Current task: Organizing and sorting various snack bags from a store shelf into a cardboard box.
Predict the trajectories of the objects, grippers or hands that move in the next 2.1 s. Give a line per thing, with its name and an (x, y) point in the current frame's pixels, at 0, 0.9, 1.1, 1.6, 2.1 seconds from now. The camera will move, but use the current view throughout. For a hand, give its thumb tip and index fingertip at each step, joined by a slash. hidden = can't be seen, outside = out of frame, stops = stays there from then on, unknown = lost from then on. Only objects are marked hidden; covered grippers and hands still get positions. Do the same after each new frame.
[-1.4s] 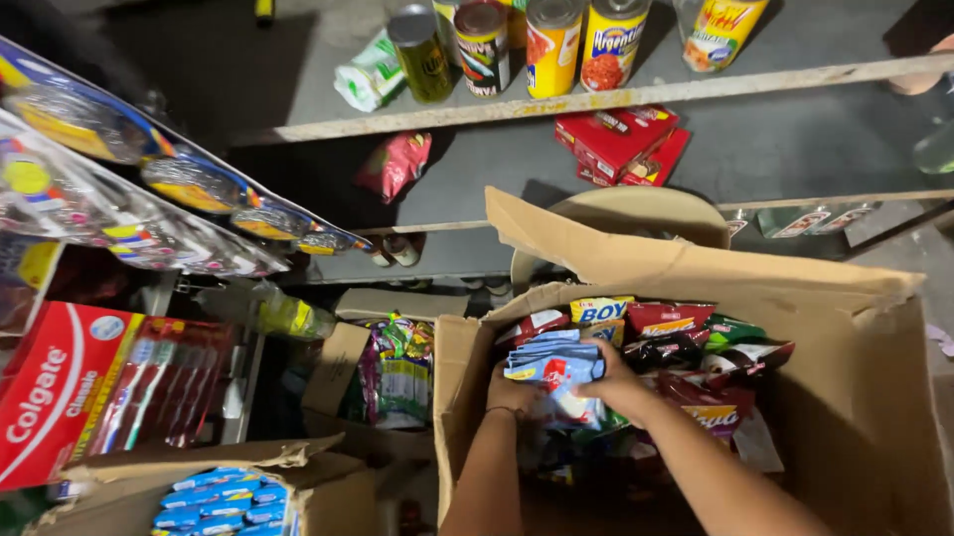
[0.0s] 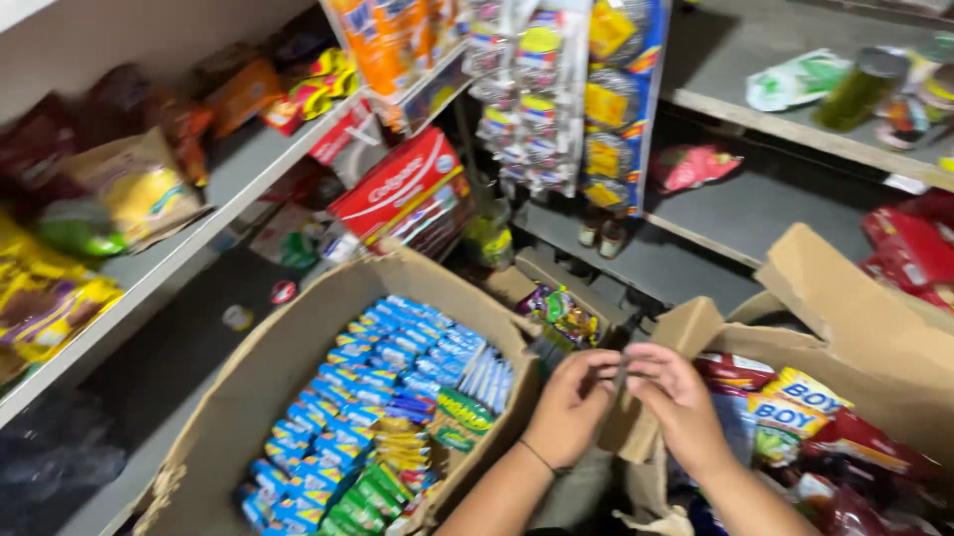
green Nagaraya nut bag: (461, 418) (436, 428) (415, 438) (440, 363) (704, 346)
left hand: (608, 385)/(614, 362) (386, 476)/(374, 443) (403, 465)/(381, 421) (455, 356)/(461, 348) (668, 347)/(669, 341)
right hand: (633, 386)/(633, 354) (467, 409)/(455, 393) (441, 423)/(430, 410) (502, 371)/(490, 340) (708, 392)/(705, 366)

